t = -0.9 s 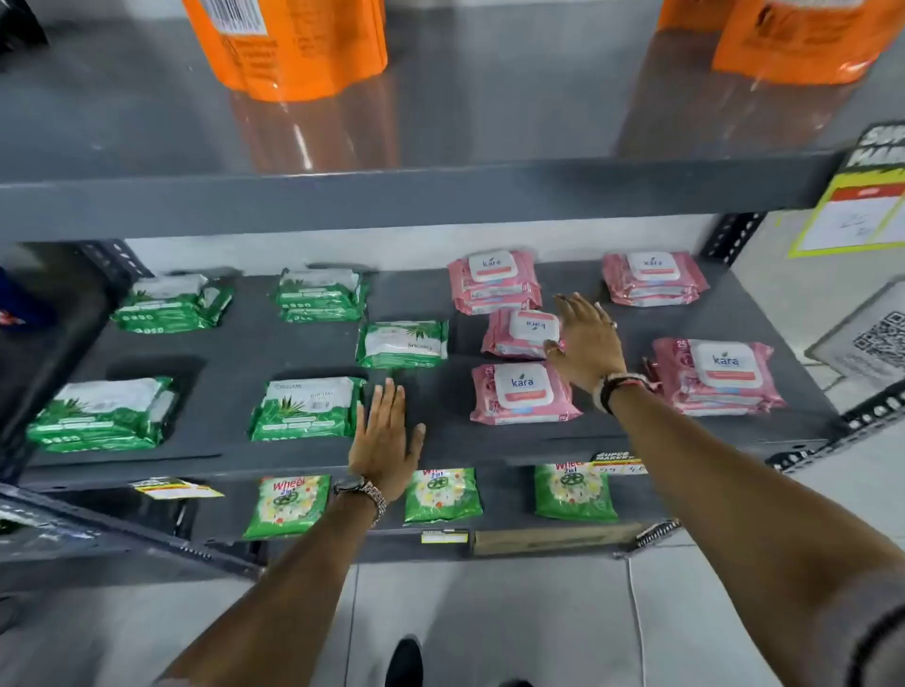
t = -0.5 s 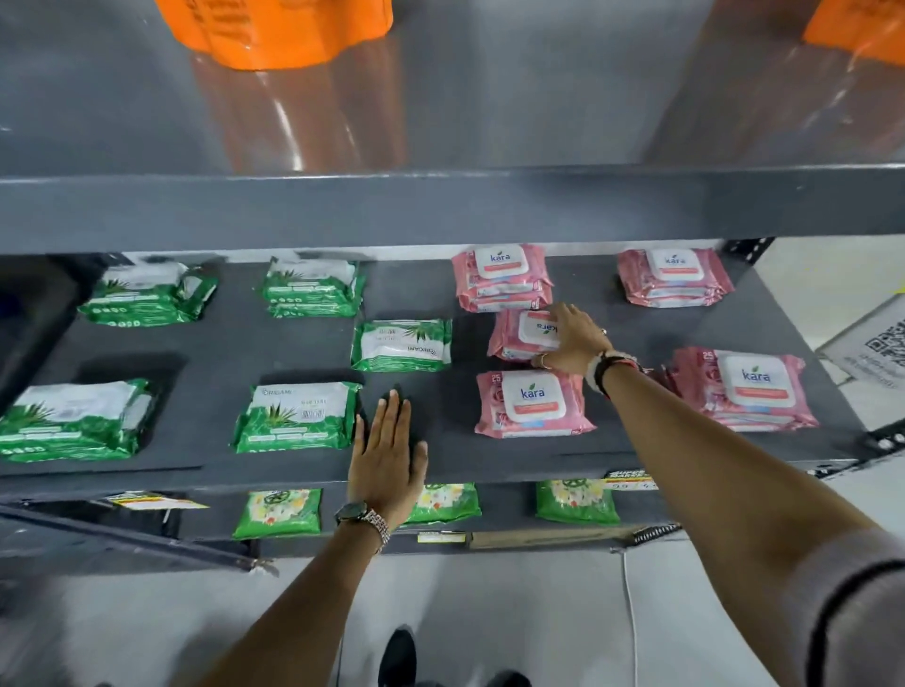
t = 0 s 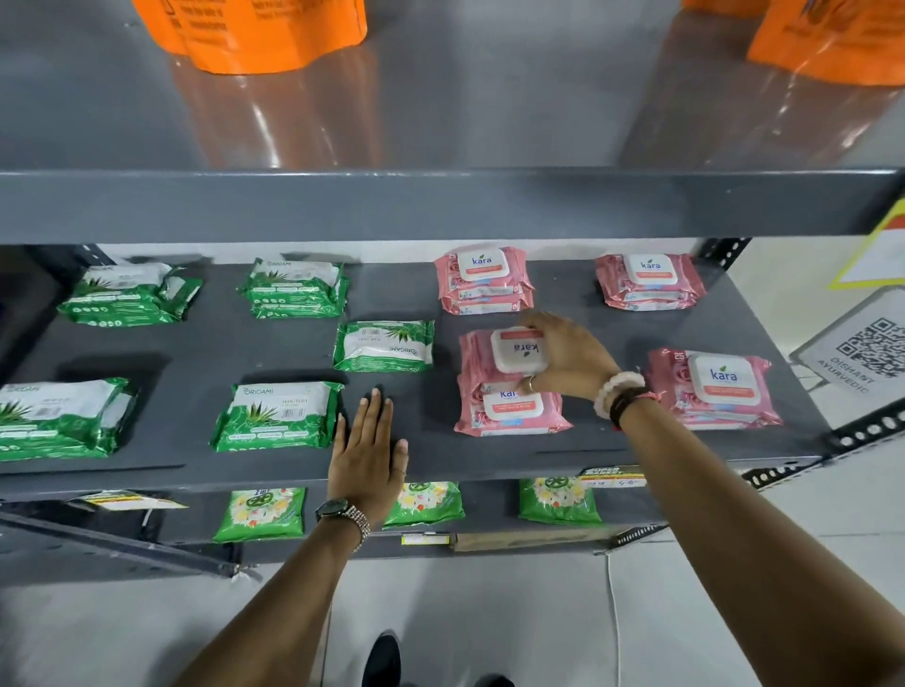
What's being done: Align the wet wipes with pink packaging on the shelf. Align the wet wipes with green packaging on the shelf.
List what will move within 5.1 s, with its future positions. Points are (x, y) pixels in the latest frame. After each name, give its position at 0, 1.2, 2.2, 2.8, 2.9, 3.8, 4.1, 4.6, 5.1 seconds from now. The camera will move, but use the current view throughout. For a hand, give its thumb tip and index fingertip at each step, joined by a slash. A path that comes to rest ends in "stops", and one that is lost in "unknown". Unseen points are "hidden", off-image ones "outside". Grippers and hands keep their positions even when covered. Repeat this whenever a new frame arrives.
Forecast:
pink Kara wet wipes pack: (509, 356) (518, 397) (502, 390) stops
green aloe wet wipes pack: (385, 344) (385, 344) (385, 344) (377, 345) (377, 345) (262, 406) (257, 407) (261, 409) (265, 403)
left hand: (400, 439)/(384, 400) (401, 441)/(386, 397) (399, 439)/(383, 401) (191, 448)/(180, 410) (193, 447)/(187, 411) (191, 451)/(195, 416) stops
right hand: (518, 392)/(519, 330) (560, 389)/(488, 366) (503, 413)/(512, 346) (378, 381)/(389, 317) (377, 380)/(388, 322) (264, 432)/(259, 362) (228, 418)/(267, 363) (302, 402)/(227, 390) (243, 427)/(272, 368)

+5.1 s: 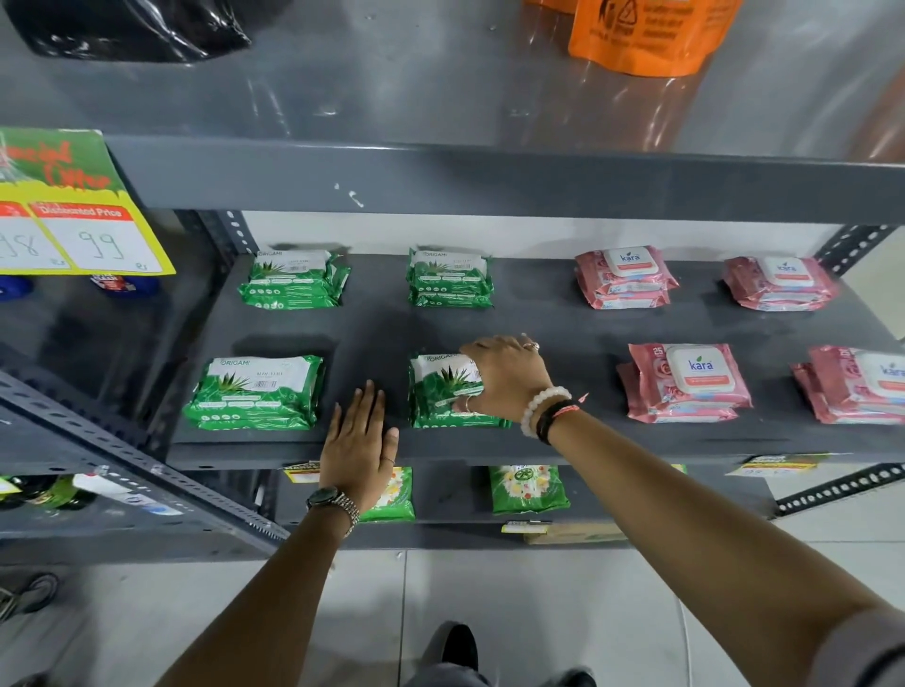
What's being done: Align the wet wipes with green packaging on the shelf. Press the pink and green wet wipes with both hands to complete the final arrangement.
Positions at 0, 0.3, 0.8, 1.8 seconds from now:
left hand: (392, 427)/(378, 396) (391, 428)/(378, 394) (390, 417)/(368, 385) (497, 359)/(486, 330)
right hand: (452, 404)/(463, 351) (443, 404)/(459, 355) (450, 399)/(473, 340) (662, 358)/(665, 350)

